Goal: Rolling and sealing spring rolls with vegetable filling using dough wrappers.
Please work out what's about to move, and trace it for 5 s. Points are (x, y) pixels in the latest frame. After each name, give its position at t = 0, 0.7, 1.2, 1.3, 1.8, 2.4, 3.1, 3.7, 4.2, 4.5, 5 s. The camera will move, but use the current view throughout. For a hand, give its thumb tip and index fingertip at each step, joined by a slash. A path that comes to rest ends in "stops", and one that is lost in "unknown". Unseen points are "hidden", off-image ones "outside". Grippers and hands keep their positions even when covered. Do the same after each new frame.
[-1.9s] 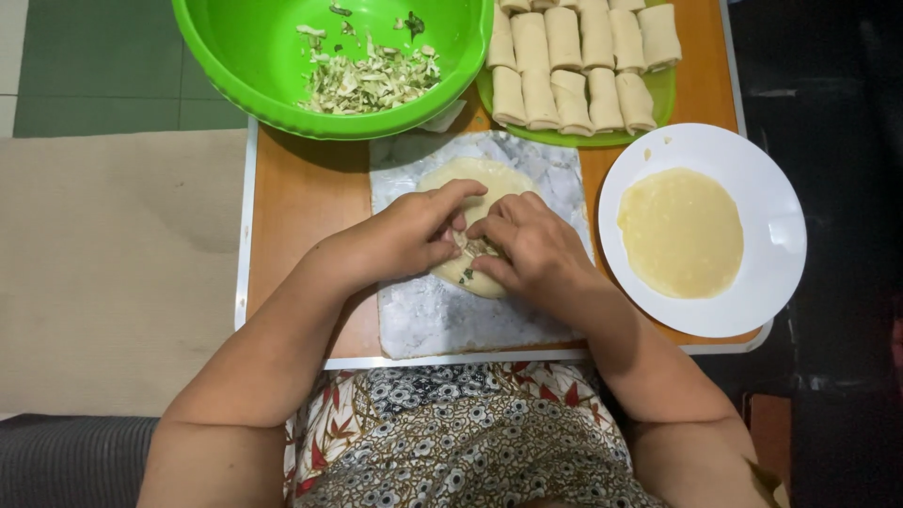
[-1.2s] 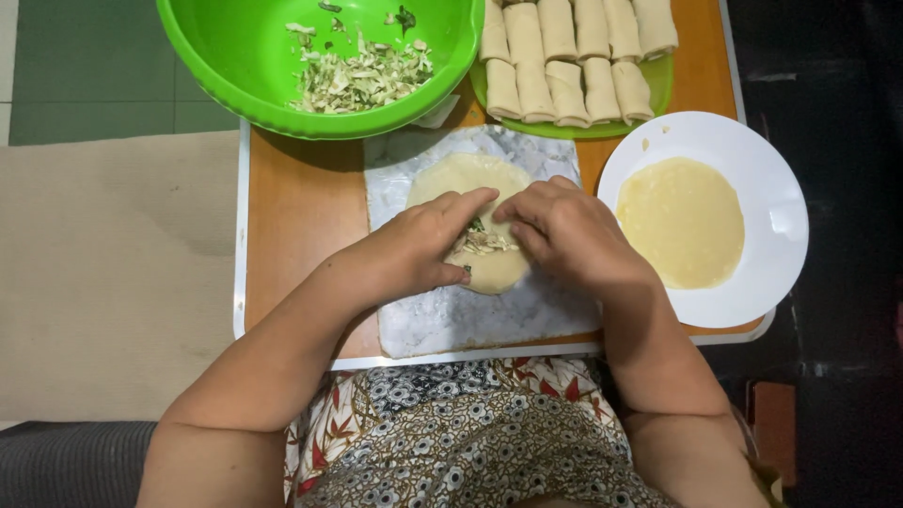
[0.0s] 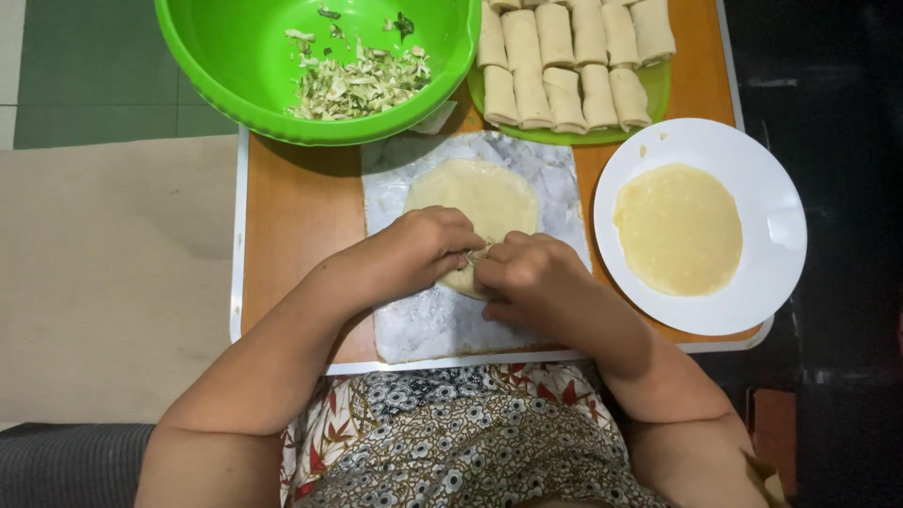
spring roll dough wrapper with vegetable filling: (473, 220) (473, 222) (474, 218) (469, 217) (471, 204) stops
left hand: (467, 266)/(480, 249) (472, 237)/(486, 219) (463, 251)/(482, 235) (463, 253)/(484, 238) (470, 283)/(486, 223) (469, 223)/(480, 196) (483, 248)/(483, 235) (496, 294)/(517, 252) (500, 299)/(517, 247) (507, 281)/(524, 241) (496, 239)/(512, 182)
right hand: (492, 316)/(495, 295) (507, 247)/(499, 235) (491, 318)/(494, 294) (490, 300)/(494, 290) (483, 243)/(485, 233) (487, 221)/(483, 210) (493, 218)/(495, 210) (539, 264)/(533, 240) (531, 259)/(528, 253) (527, 253)/(524, 247) (518, 260)/(511, 244)

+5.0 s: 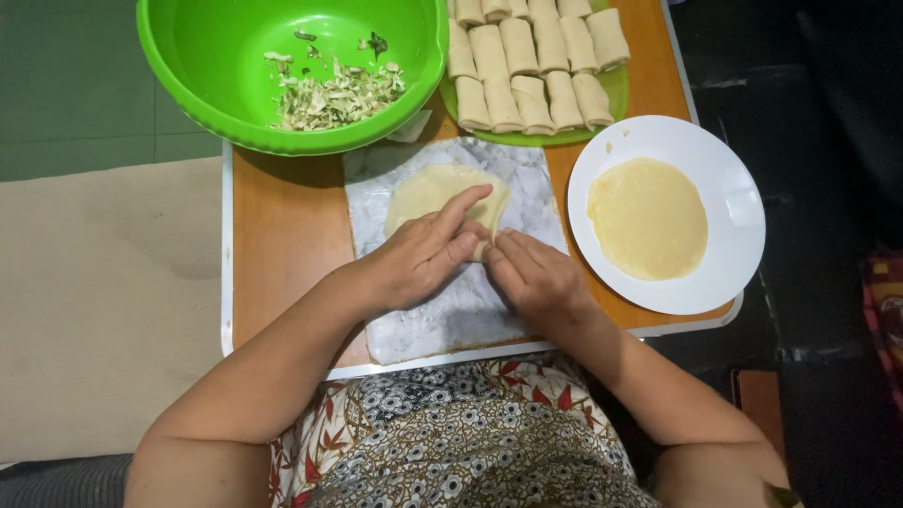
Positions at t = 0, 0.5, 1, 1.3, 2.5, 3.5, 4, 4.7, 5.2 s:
left hand: (475, 241)/(488, 188) (462, 218)/(478, 187) (454, 207)/(473, 188) (461, 225)/(477, 207) (459, 235)/(463, 221) (438, 202)/(452, 178) (408, 299)/(411, 270) (401, 275)/(401, 241) (440, 276)/(443, 239)
right hand: (499, 262)/(491, 247) (491, 270)/(479, 254) (480, 269)/(472, 256) (478, 272)/(471, 258) (477, 272)/(467, 258) (463, 271)/(449, 245) (457, 265)/(440, 241) (437, 259)/(420, 230) (451, 246)/(443, 196)

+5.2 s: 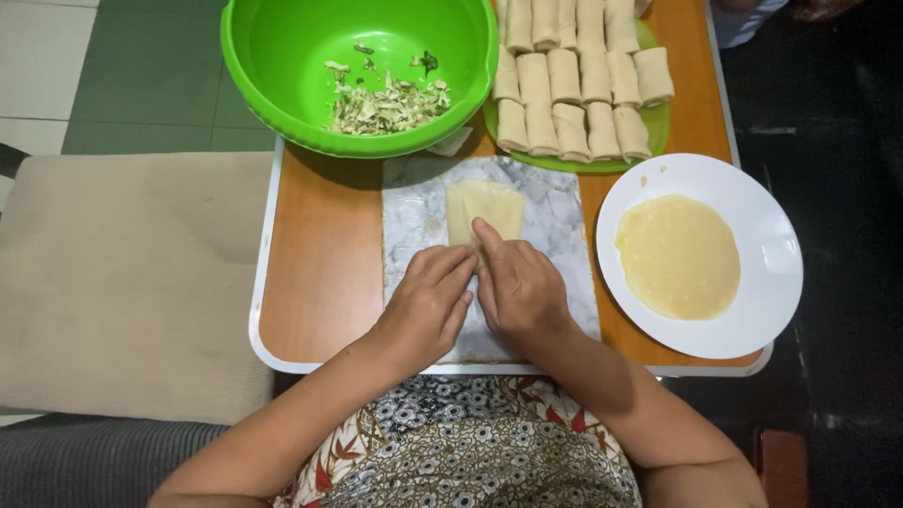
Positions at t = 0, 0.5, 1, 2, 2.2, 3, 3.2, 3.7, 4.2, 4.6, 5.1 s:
spring roll dough wrapper with vegetable filling: (483, 220) (489, 226) (486, 225) (491, 236) (498, 238) (510, 237) (504, 234) (487, 232) stops
left hand: (468, 296)/(474, 260) (479, 303)/(490, 268) (483, 306)/(497, 273) (479, 289)/(474, 272) (484, 259)/(484, 251) (507, 292)/(497, 278) (505, 293)/(497, 278) (486, 246)/(476, 240) (468, 303)/(482, 277) (478, 279)/(503, 248) (475, 264)/(484, 213)
right hand: (482, 268)/(481, 219) (504, 257)/(508, 206) (489, 241)/(496, 208) (514, 233)/(508, 218) (547, 224)/(541, 208) (550, 250)/(549, 236) (542, 241)/(542, 227) (499, 256)/(492, 226) (503, 298)/(494, 266) (512, 265)/(503, 227) (508, 265)/(519, 214)

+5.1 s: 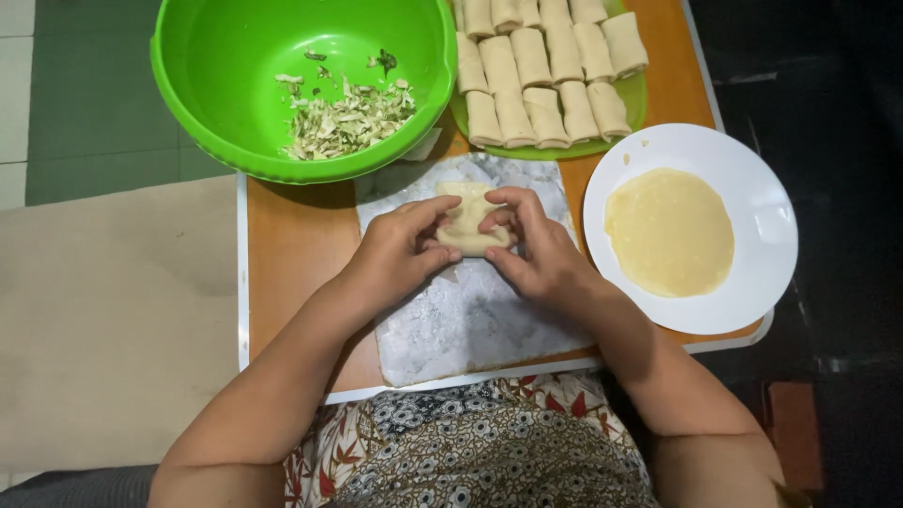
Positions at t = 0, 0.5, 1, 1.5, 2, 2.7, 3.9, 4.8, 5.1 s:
left hand: (455, 257)/(457, 204) (462, 255)/(474, 216) (453, 242)/(460, 189) (450, 238)/(452, 187) (451, 236)/(457, 193) (464, 281)/(473, 230) (446, 247)/(445, 239) (450, 241)/(449, 220) (444, 223)/(449, 212)
right hand: (489, 253)/(494, 199) (496, 245)/(499, 207) (497, 247)/(499, 211) (497, 235)/(501, 197) (496, 229)/(495, 208) (496, 231)/(495, 220) (485, 242)/(488, 239) (481, 246)/(484, 222) (482, 228)/(486, 210)

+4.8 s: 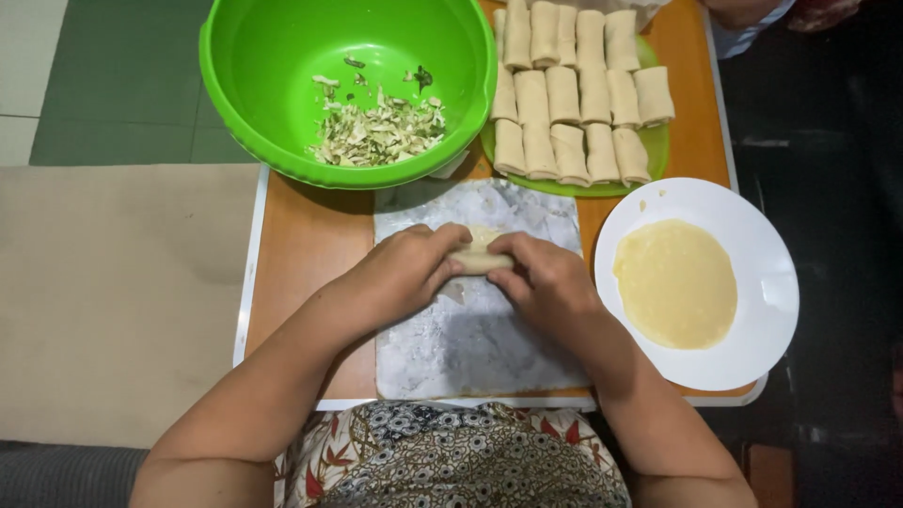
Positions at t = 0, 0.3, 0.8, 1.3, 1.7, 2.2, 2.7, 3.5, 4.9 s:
left hand: (460, 266)/(461, 244) (456, 247)/(462, 237) (467, 261)/(470, 243) (459, 249)/(462, 229) (453, 279)/(470, 242) (469, 263)/(477, 244) (480, 281)/(495, 247) (472, 294)/(500, 279) (469, 289)/(497, 269)
right hand: (490, 274)/(495, 251) (493, 257)/(500, 240) (483, 259)/(485, 236) (496, 247)/(504, 230) (468, 285)/(471, 220) (503, 262)/(510, 220) (507, 275)/(519, 228) (503, 277)/(519, 256) (503, 273)/(524, 262)

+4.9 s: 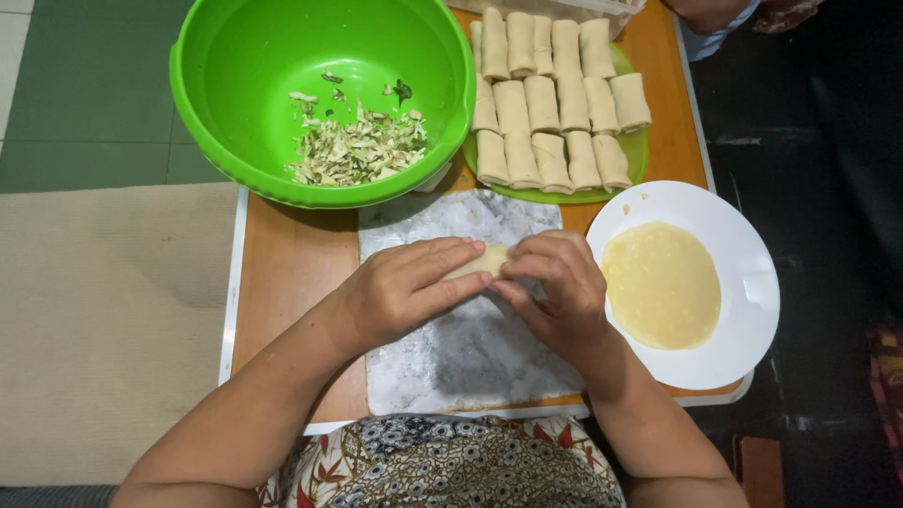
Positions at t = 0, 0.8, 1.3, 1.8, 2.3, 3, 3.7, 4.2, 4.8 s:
spring roll dough wrapper with vegetable filling: (476, 264) (473, 265) (474, 266) (477, 266) (477, 268) (480, 245) (498, 263) (492, 270) (488, 269)
left hand: (459, 292)/(486, 272) (463, 298)/(484, 281) (458, 298)/(484, 279) (468, 286)/(464, 233) (465, 277)/(471, 259) (463, 270)/(462, 245) (467, 273)/(476, 215) (461, 271)/(470, 240) (459, 268)/(461, 253)
right hand: (493, 275)/(513, 264) (494, 279)/(508, 272) (490, 285)/(497, 276) (492, 290)/(494, 246) (485, 286)/(484, 259) (492, 280)/(485, 235) (520, 242)/(481, 235) (501, 279)/(492, 252) (508, 262)/(492, 253)

